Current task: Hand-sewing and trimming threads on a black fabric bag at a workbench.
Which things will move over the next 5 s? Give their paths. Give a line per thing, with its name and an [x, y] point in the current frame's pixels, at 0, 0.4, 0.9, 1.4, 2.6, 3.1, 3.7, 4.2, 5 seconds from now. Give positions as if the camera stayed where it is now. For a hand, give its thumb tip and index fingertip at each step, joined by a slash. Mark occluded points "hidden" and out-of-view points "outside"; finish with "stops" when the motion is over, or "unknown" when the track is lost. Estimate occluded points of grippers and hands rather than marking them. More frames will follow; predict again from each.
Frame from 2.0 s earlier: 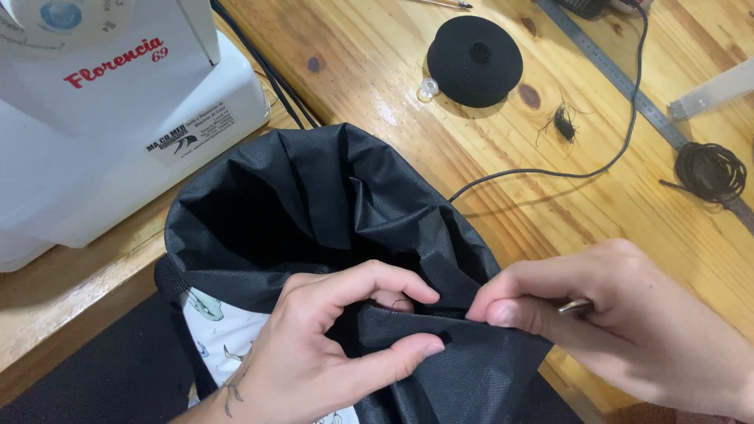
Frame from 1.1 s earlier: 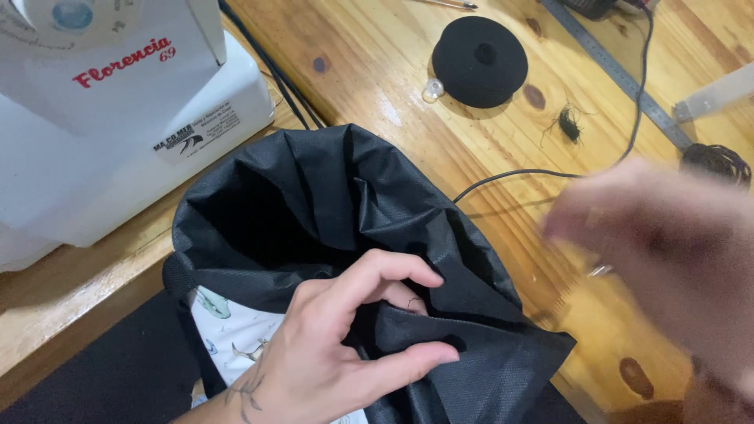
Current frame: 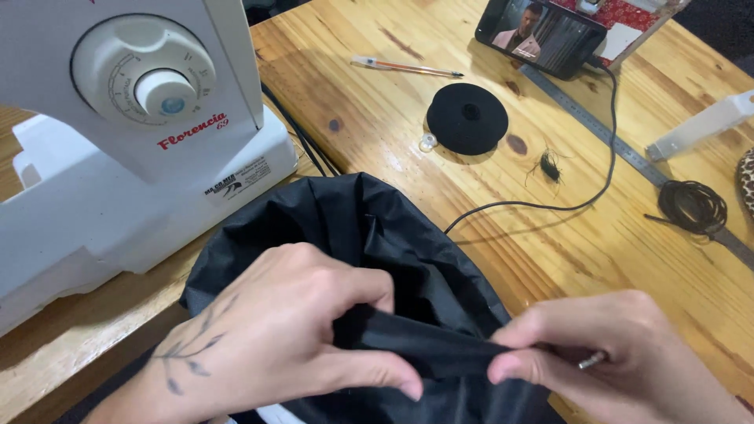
black fabric bag with dinosaur print: [371, 277] [366, 296] [367, 293] [377, 285] [367, 287] [364, 289] [368, 287] [368, 293] [368, 297]
metal thread snips: [589, 359] [546, 377] hidden hidden [506, 409] [491, 388] [475, 389] [496, 361] [512, 356]
left hand: [425, 402]/[374, 339] [434, 395]/[361, 383] [440, 370]/[368, 363] [442, 368]/[370, 354] [436, 356]/[374, 353] [432, 361]/[377, 359] [429, 357]/[372, 358] [457, 360]/[397, 356] [440, 366]/[384, 375]
right hand: [493, 373]/[503, 376] [470, 388]/[473, 369] [458, 351]/[457, 344] [490, 319]/[505, 343] [585, 394]/[610, 375] [478, 408]/[517, 402] [457, 401]/[506, 399] [485, 393]/[499, 389] [450, 363]/[462, 361]

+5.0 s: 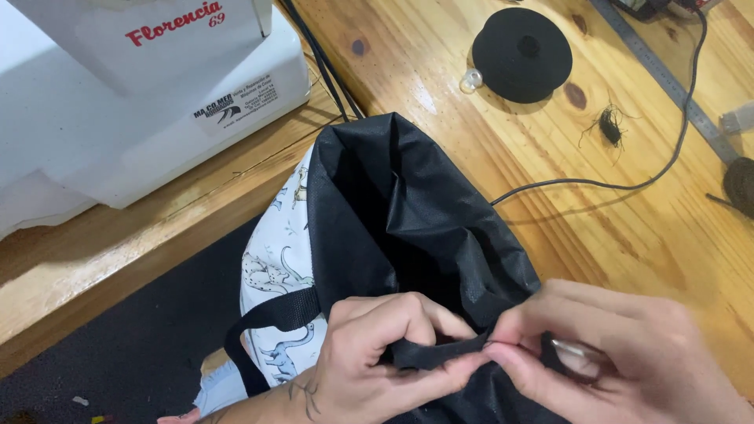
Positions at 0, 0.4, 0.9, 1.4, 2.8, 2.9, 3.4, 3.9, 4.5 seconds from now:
black fabric bag with dinosaur print: [395, 265] [410, 261] [436, 268] [410, 256] [384, 256] stops
metal thread snips: [575, 356] [663, 246] [678, 109] [576, 368] [518, 385] [517, 382] [521, 384] [515, 385] [514, 377]
left hand: [483, 360]/[412, 363] [483, 348]/[409, 346] [497, 359]/[471, 342] [492, 357]/[433, 342] [455, 349]/[436, 334] [455, 346]/[436, 334] [460, 338]/[441, 337] [457, 337]/[442, 333] [455, 333]/[431, 335]
right hand: [492, 354]/[506, 352] [568, 230]/[575, 238] [639, 111]/[659, 135] [527, 368]/[535, 320] [492, 393]/[579, 396] [491, 395]/[581, 398] [511, 397]/[580, 389] [494, 389]/[574, 395] [487, 378]/[572, 395]

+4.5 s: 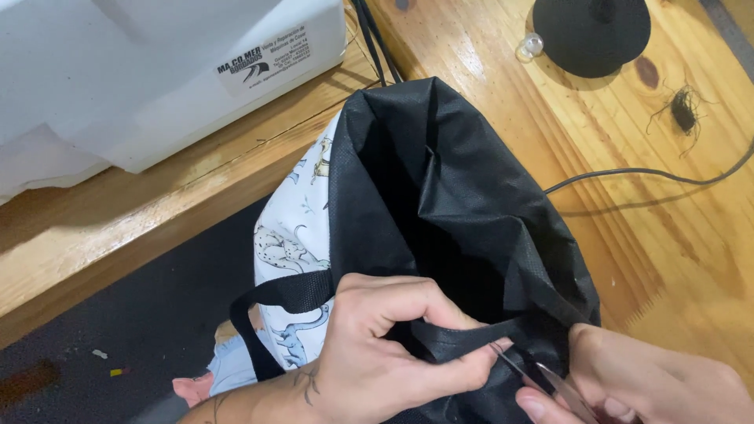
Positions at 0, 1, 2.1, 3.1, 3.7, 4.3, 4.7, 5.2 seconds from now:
metal thread snips: [554, 389] [548, 390] [530, 419] [544, 384] [542, 379] [538, 381] [548, 389] [537, 392]
right hand: [522, 386]/[623, 416] [519, 386]/[601, 417] [505, 399]/outside [509, 379]/[594, 419] [509, 383]/[598, 411] [495, 407]/[575, 421] [514, 396]/[607, 423] [508, 397]/[561, 411]

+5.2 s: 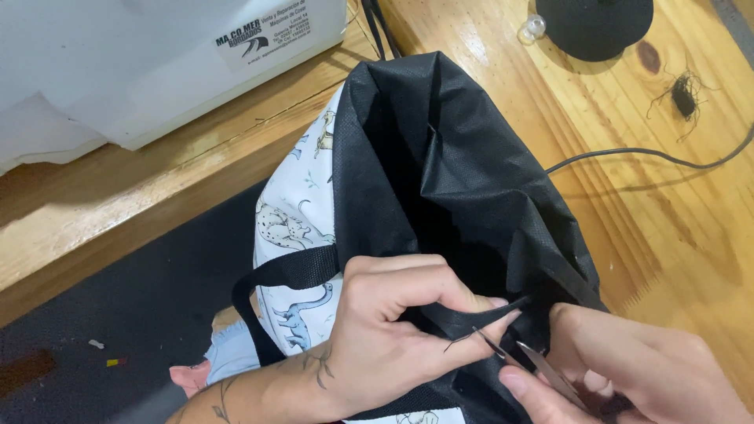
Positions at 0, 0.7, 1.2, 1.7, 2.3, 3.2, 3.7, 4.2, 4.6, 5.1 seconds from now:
black fabric bag with dinosaur print: [424, 232] [422, 233] [420, 235] [421, 235] [424, 234] [442, 237] [460, 230] [484, 233] [482, 224] [479, 252]
metal thread snips: [540, 371] [539, 366] [534, 359] [523, 367] [590, 302] [591, 311] [708, 343] outside outside [741, 275]
left hand: [516, 320]/[498, 315] [515, 321]/[494, 320] [515, 336]/[494, 328] [513, 334]/[500, 316] [520, 322]/[498, 309] [505, 310]/[510, 263] [568, 355]/[561, 258] [587, 358]/[568, 297] [590, 354]/[575, 301] [516, 384]/[517, 339]
right hand: [511, 377]/[563, 390] [505, 371]/[599, 397] [502, 378]/[602, 383] [491, 391]/[584, 399] [562, 326]/[560, 311] [553, 322]/[557, 311] [569, 329]/[567, 316] [676, 269]/[650, 288] [601, 325]/[606, 315] [648, 256]/[606, 256]

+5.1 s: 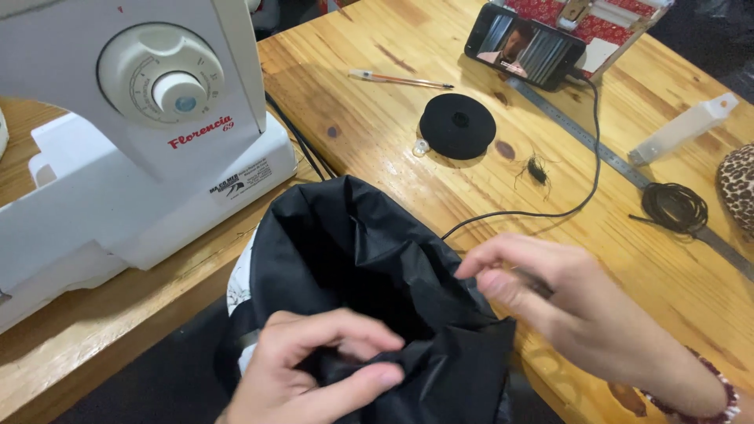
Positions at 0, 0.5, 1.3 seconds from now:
black fabric bag with dinosaur print: [365, 294] [323, 371] hidden
metal thread snips: [534, 283] [506, 257] outside
left hand: [401, 375]/[396, 345] outside unknown
right hand: [482, 282]/[466, 288] [448, 267]/[443, 232] outside/[464, 356]

